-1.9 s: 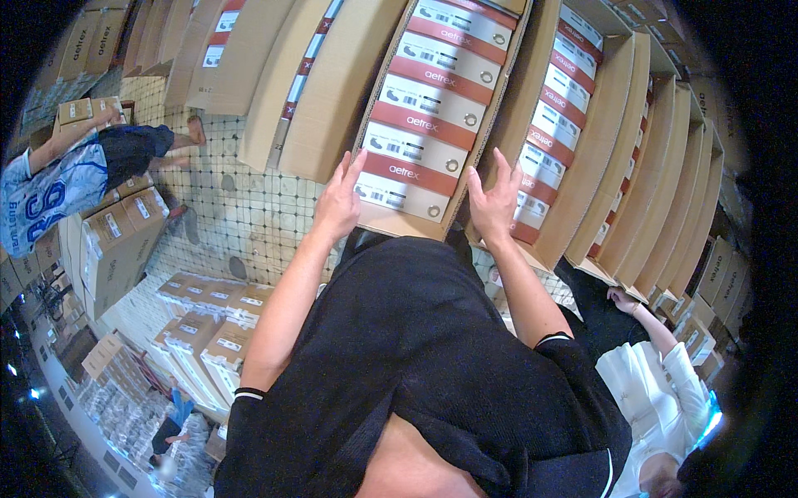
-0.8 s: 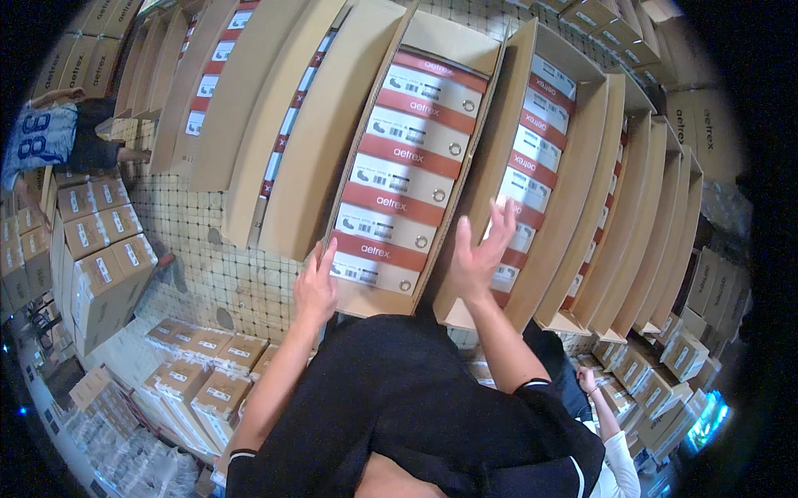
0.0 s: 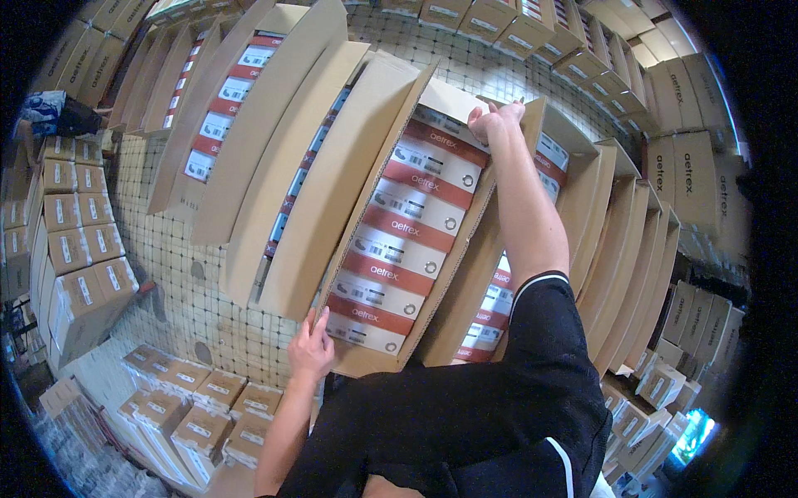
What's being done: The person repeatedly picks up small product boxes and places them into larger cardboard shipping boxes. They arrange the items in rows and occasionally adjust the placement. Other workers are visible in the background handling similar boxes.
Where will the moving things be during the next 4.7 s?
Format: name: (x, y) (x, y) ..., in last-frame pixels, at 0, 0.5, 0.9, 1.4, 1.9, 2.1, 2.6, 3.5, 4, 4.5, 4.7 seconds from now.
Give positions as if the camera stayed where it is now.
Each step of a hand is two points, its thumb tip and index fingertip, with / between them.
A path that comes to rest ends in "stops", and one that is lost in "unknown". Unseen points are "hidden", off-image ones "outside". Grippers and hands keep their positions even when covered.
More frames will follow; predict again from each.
long cardboard carton of shoe boxes: (405, 230) (413, 224) (456, 213) stops
long cardboard carton of shoe boxes: (312, 174) (312, 174) (316, 173) (327, 165) (325, 168) (325, 161) (330, 147) (322, 185) (317, 191) (307, 213) (313, 212)
left hand: (324, 337)/(326, 309) (335, 334)/(330, 305) (276, 317)/(261, 284) (241, 277)/(237, 245) (227, 265)/(227, 254) (213, 205)/(211, 194) (208, 115)/(210, 110) (247, 303)/(261, 287) (232, 290)/(239, 272) (243, 310)/(247, 276) (237, 303)/(242, 274)

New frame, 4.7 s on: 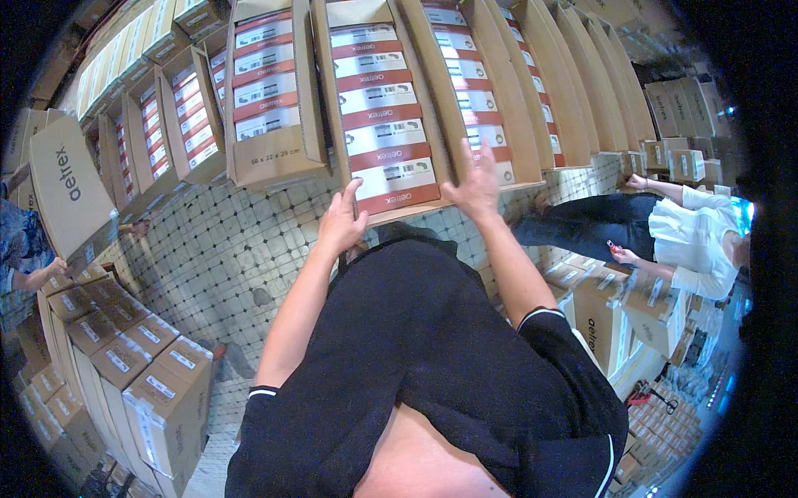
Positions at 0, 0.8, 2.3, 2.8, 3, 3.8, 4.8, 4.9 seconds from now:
long cardboard carton of shoe boxes: (382, 112) (384, 109) (377, 114) (371, 94) (386, 92) stops
long cardboard carton of shoe boxes: (271, 85) (271, 85) (271, 85) (271, 85) (271, 85) (291, 74) (290, 78) (292, 84)
left hand: (367, 214)/(360, 180) (365, 214)/(359, 178) (365, 242)/(361, 208) (366, 238)/(356, 206) (336, 208)/(311, 180) (242, 160)/(235, 173) (202, 68)/(199, 87) (207, 78)/(204, 95)
right hand: (445, 179)/(467, 142) (458, 180)/(473, 152) (381, 26)/(372, 33) outside (308, 105)/(310, 88) (337, 127)/(358, 137) (312, 16)/(337, 20) (315, 27)/(339, 30)

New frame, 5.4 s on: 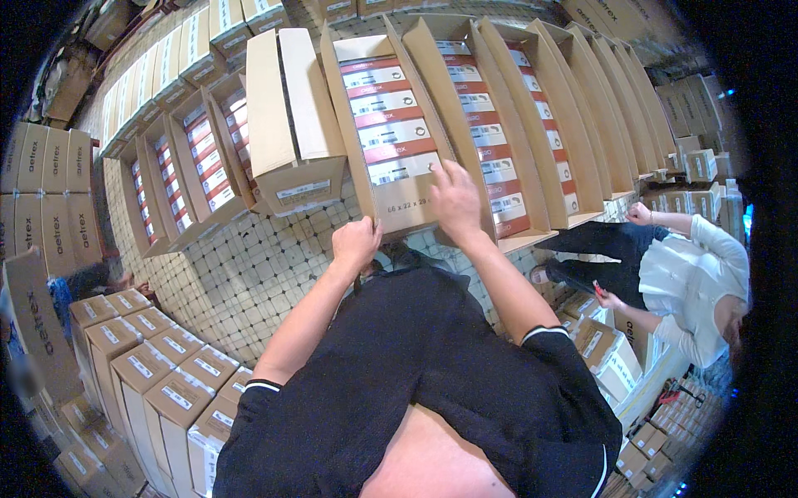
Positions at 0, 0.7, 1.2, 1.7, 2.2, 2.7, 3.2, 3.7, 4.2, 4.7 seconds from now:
long cardboard carton of shoe boxes: (389, 127) (395, 147) (393, 148) (393, 141) (391, 137) (389, 136) (388, 150) (387, 151) (384, 139) (393, 136)
left hand: (381, 224)/(366, 233) (385, 213)/(379, 195) (376, 222)/(374, 204) (381, 225)/(376, 209) (382, 231)/(377, 214) (378, 239)/(376, 222) (376, 255)/(374, 237) (380, 277)/(376, 248) (379, 277)/(376, 252) (387, 249)/(382, 225)
right hand: (431, 189)/(437, 171) (435, 256)/(445, 242) (437, 264)/(444, 253) (433, 253)/(442, 243) (424, 231)/(436, 229) (394, 161)/(397, 160) (376, 45)/(370, 53) (375, 51)/(370, 57) outside (385, 172)/(386, 169)

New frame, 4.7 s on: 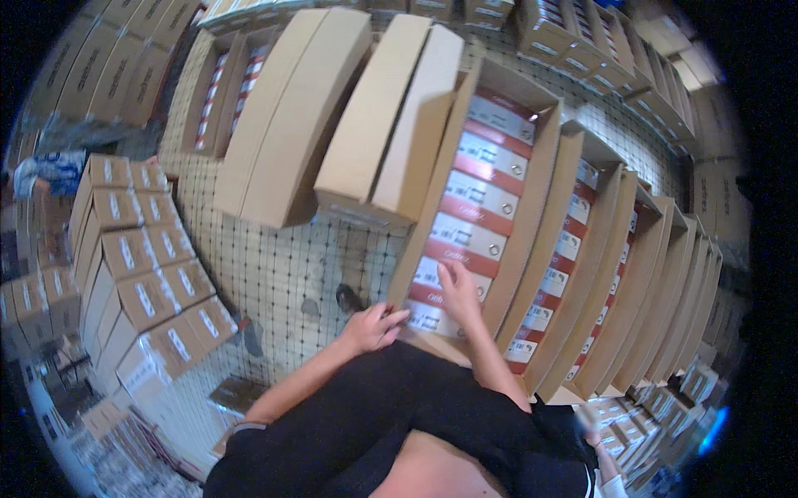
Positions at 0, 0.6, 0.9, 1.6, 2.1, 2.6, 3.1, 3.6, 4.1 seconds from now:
long cardboard carton of shoe boxes: (474, 218) (496, 214) stops
long cardboard carton of shoe boxes: (393, 122) (393, 122) (393, 122) (405, 106) (402, 115) (400, 100) (400, 112) (391, 135) (387, 130)
left hand: (395, 332)/(405, 311) (270, 317)/(271, 313) (239, 343)/(240, 343) (362, 214)/(367, 167) (333, 180)/(329, 155) (316, 92)/(310, 105) (316, 109)/(317, 112) (308, 193)/(307, 177) (299, 192)/(299, 179)
right hand: (441, 268)/(443, 260) (366, 308)/(376, 297) (306, 329)/(312, 317) (383, 214)/(390, 169) (420, 203)/(431, 165) (450, 98)/(451, 72) (447, 121)/(449, 93) (404, 227)/(406, 213) (347, 190)/(368, 173)

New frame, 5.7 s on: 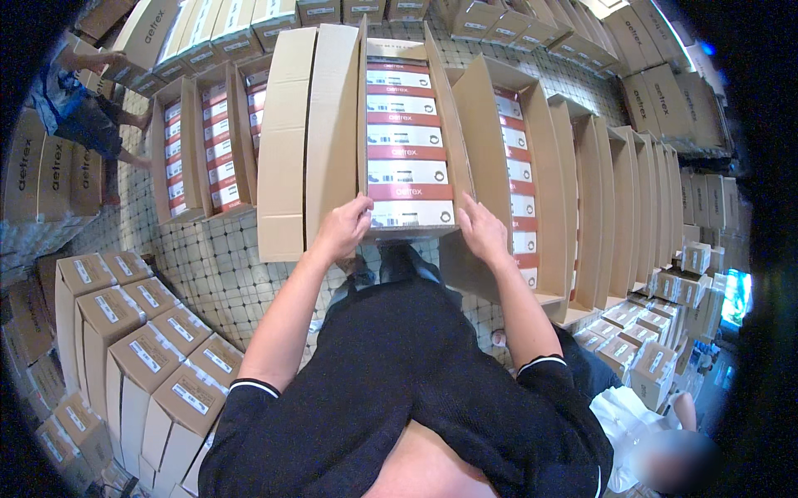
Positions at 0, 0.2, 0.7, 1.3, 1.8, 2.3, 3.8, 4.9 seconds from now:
long cardboard carton of shoe boxes: (407, 139) (404, 141) (388, 162) (384, 187) (388, 167) (392, 156) (437, 120) (437, 120)
long cardboard carton of shoe boxes: (308, 139) (308, 139) (308, 139) (308, 139) (308, 139) (308, 139) (313, 137) (317, 124)
left hand: (368, 214)/(369, 207) (370, 213)/(371, 205) (368, 226)/(368, 215) (367, 239)/(366, 236) (367, 240)/(366, 237) (375, 227)/(370, 216) (257, 225)/(259, 216) (237, 136)/(238, 143)
right hand: (460, 213)/(466, 195) (459, 210)/(461, 195) (429, 89)/(424, 91) (415, 45)/(402, 49) outside unknown

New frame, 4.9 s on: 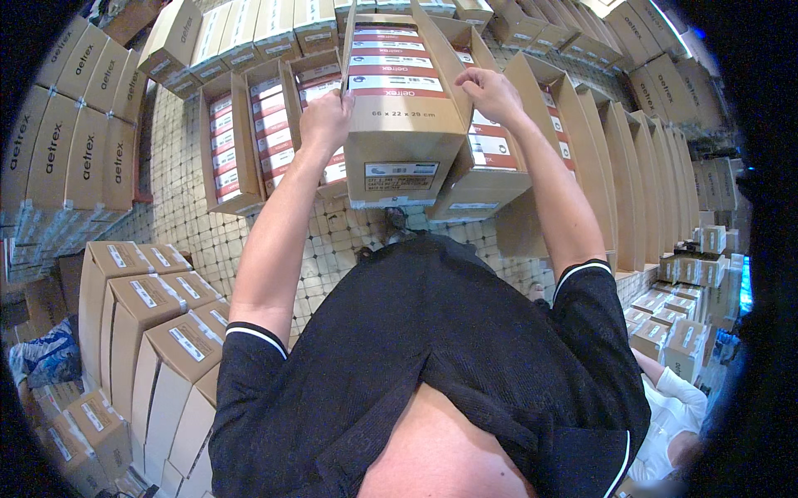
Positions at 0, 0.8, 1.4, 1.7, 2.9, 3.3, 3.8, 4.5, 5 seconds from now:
long cardboard carton of shoe boxes: (397, 106) (391, 115) (390, 138) (390, 139) (387, 145) (390, 140) (387, 124) (391, 117) (396, 118)
left hand: (351, 92)/(343, 103) (365, 200)/(355, 180) (360, 201)/(362, 169) (359, 205)/(364, 172) (352, 227)/(357, 195) (356, 232)/(359, 198) (351, 230)/(355, 198) (347, 223)/(340, 199) (287, 377)/(285, 380)
right hand: (465, 83)/(461, 81) (385, 201)/(385, 172) (423, 237)/(427, 229) (416, 201)/(418, 193) (404, 37)/(396, 52) (413, 17)/(401, 32) unknown

